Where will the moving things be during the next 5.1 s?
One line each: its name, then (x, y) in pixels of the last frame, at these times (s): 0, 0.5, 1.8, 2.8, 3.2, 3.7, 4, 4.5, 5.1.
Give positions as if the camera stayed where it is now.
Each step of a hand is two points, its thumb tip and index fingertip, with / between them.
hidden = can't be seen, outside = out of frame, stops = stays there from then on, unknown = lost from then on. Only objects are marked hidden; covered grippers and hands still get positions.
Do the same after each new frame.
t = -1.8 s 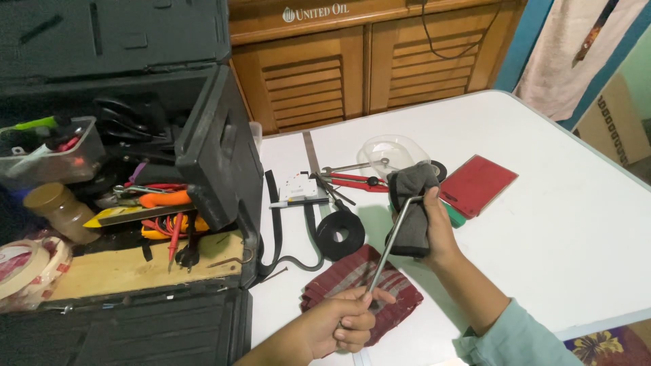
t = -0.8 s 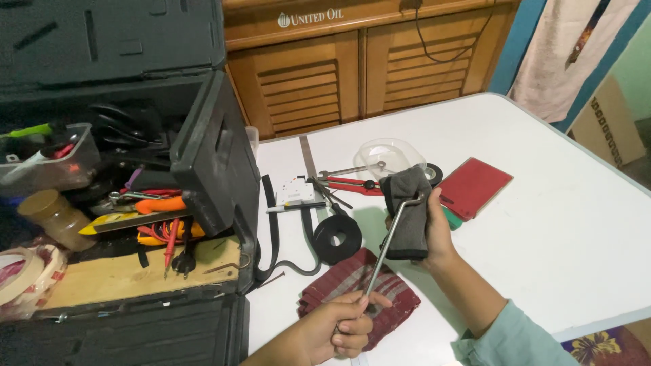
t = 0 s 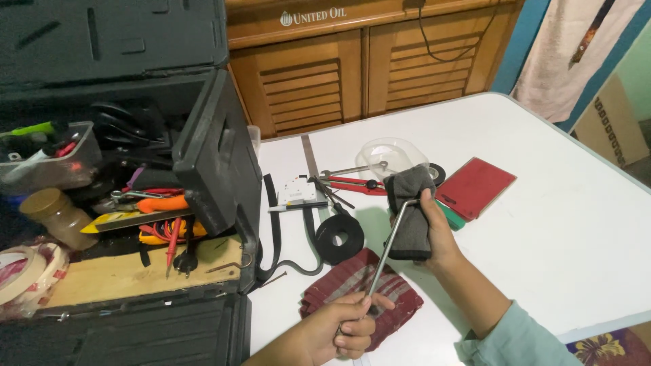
long silver offset ring wrench: (384, 258) (384, 256) (377, 253) (396, 233) (392, 238) (383, 243) (375, 236) (371, 233) (383, 241)
folded gray cloth with black trim: (410, 211) (411, 212) (379, 256) (397, 230) (392, 236) (382, 247) (371, 261) (364, 269) (387, 241)
left hand: (367, 300)/(388, 308) (365, 295)/(387, 305) (361, 292)/(376, 283) (352, 279)/(376, 291) (356, 285)/(372, 301) (363, 289)/(361, 307) stops
right hand: (430, 189)/(402, 202) (437, 188)/(400, 201) (382, 241)/(367, 231) (408, 210)/(397, 201) (397, 215)/(383, 209) (382, 229)/(372, 220) (365, 253)/(359, 234) (360, 284)/(349, 249) (387, 241)/(375, 214)

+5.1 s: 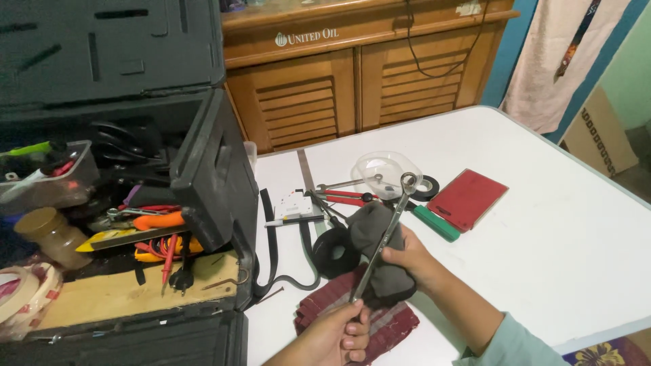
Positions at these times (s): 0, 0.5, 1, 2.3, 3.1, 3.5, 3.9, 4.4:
long silver offset ring wrench: (378, 253) (380, 255) (381, 271) (383, 265) (377, 264) stops
folded gray cloth with black trim: (382, 253) (396, 225) (409, 241) (406, 230) (392, 253) (402, 234) stops
left hand: (360, 303)/(360, 320) (358, 311)/(356, 325) (354, 322)/(355, 335) (355, 316)/(353, 330) stops
right hand: (382, 253)/(370, 226) (412, 204)/(389, 207) (425, 205)/(395, 219) (438, 195)/(391, 214) (391, 231)/(380, 227) (417, 208)/(392, 218) (425, 201)/(390, 212) (419, 202)/(386, 216)

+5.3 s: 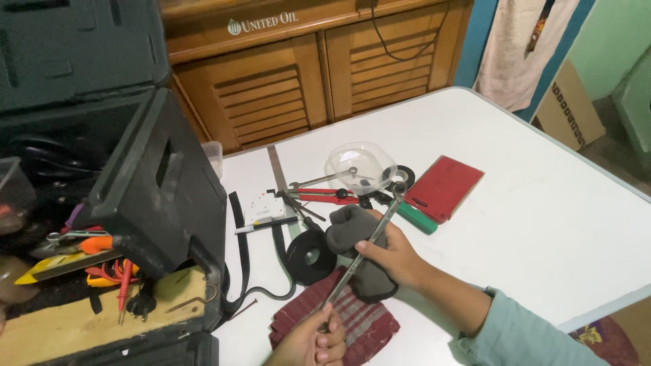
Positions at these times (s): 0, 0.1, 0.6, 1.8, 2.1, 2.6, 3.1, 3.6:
long silver offset ring wrench: (360, 256) (363, 256) (394, 245) (333, 298) (342, 285) stops
folded gray cloth with black trim: (360, 251) (364, 249) (369, 223) (323, 276) (340, 238) (351, 220) (379, 216) (381, 219)
left hand: (326, 305)/(332, 327) (322, 302)/(335, 322) (326, 313)/(348, 323) (341, 331)/(350, 336) (342, 344)/(349, 353) (340, 337)/(349, 346) (340, 339)/(347, 349) (342, 350)/(348, 362)
right hand: (358, 244)/(350, 218) (367, 243)/(362, 213) (378, 235)/(371, 211) (341, 277)/(314, 271) (353, 244)/(334, 231) (356, 240)/(354, 203) (379, 203)/(376, 192) (384, 197)/(367, 207)

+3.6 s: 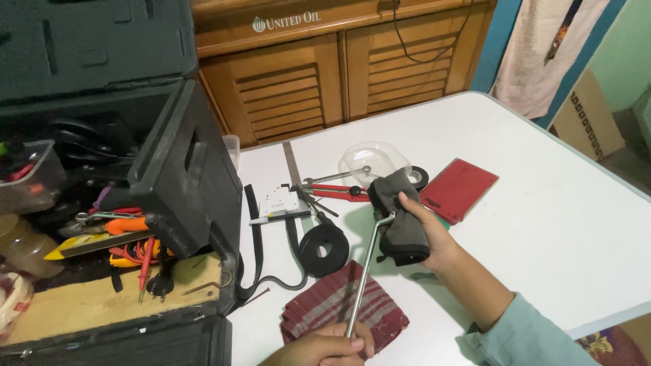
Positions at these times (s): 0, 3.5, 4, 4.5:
folded gray cloth with black trim: (400, 218) (395, 237) (394, 236) (402, 220)
right hand: (404, 195)/(386, 205) (408, 198)/(372, 223) (408, 197)/(374, 222) (407, 201)/(395, 203)

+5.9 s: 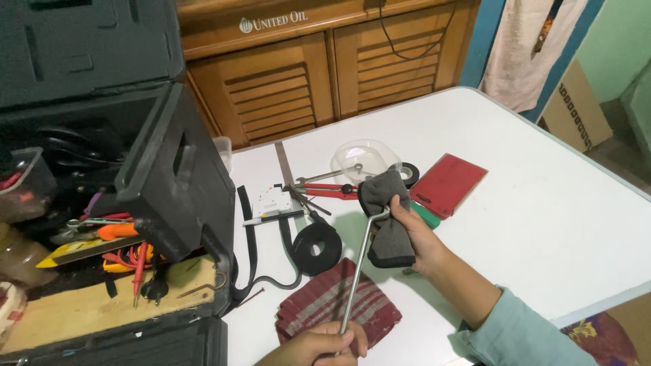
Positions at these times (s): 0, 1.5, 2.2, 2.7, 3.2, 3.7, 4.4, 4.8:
left hand: (351, 332)/(358, 352) (349, 327)/(357, 352) (343, 319)/(355, 349) (335, 306)/(352, 347) (338, 309)/(354, 348) (339, 308)/(354, 346) (338, 306)/(354, 346) (337, 302)/(354, 343)
right hand: (397, 196)/(379, 205) (415, 188)/(382, 201) (394, 211)/(371, 213) (418, 192)/(380, 203) (407, 193)/(377, 205) (401, 195)/(375, 211) (394, 198)/(369, 216) (396, 197)/(369, 215)

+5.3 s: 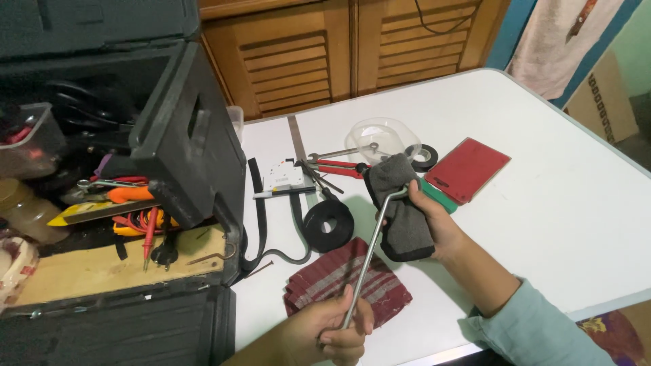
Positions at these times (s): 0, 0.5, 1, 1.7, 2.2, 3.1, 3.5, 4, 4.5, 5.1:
long silver offset ring wrench: (366, 262) (366, 262) (364, 262) (309, 284) (203, 306) (114, 274) (108, 274) (91, 278) (78, 292) (31, 313)
folded gray cloth with black trim: (400, 208) (408, 196) (399, 201) (386, 201) (390, 216) stops
left hand: (347, 286)/(365, 329) (347, 286)/(363, 328) (348, 287)/(364, 328) (318, 293)/(323, 323) (144, 302)/(160, 293) (85, 269)/(84, 264) (87, 267)/(76, 254) (78, 271)/(65, 264) (70, 278)/(32, 253) (174, 322)/(181, 313)
right hand: (414, 182)/(384, 200) (412, 182)/(398, 177) (409, 181)/(395, 179) (384, 223)/(382, 201) (301, 310)/(299, 307) (182, 268)/(194, 243) (161, 276)/(165, 254) (165, 290)/(138, 272) (182, 309)/(131, 281) (313, 320)/(293, 292)

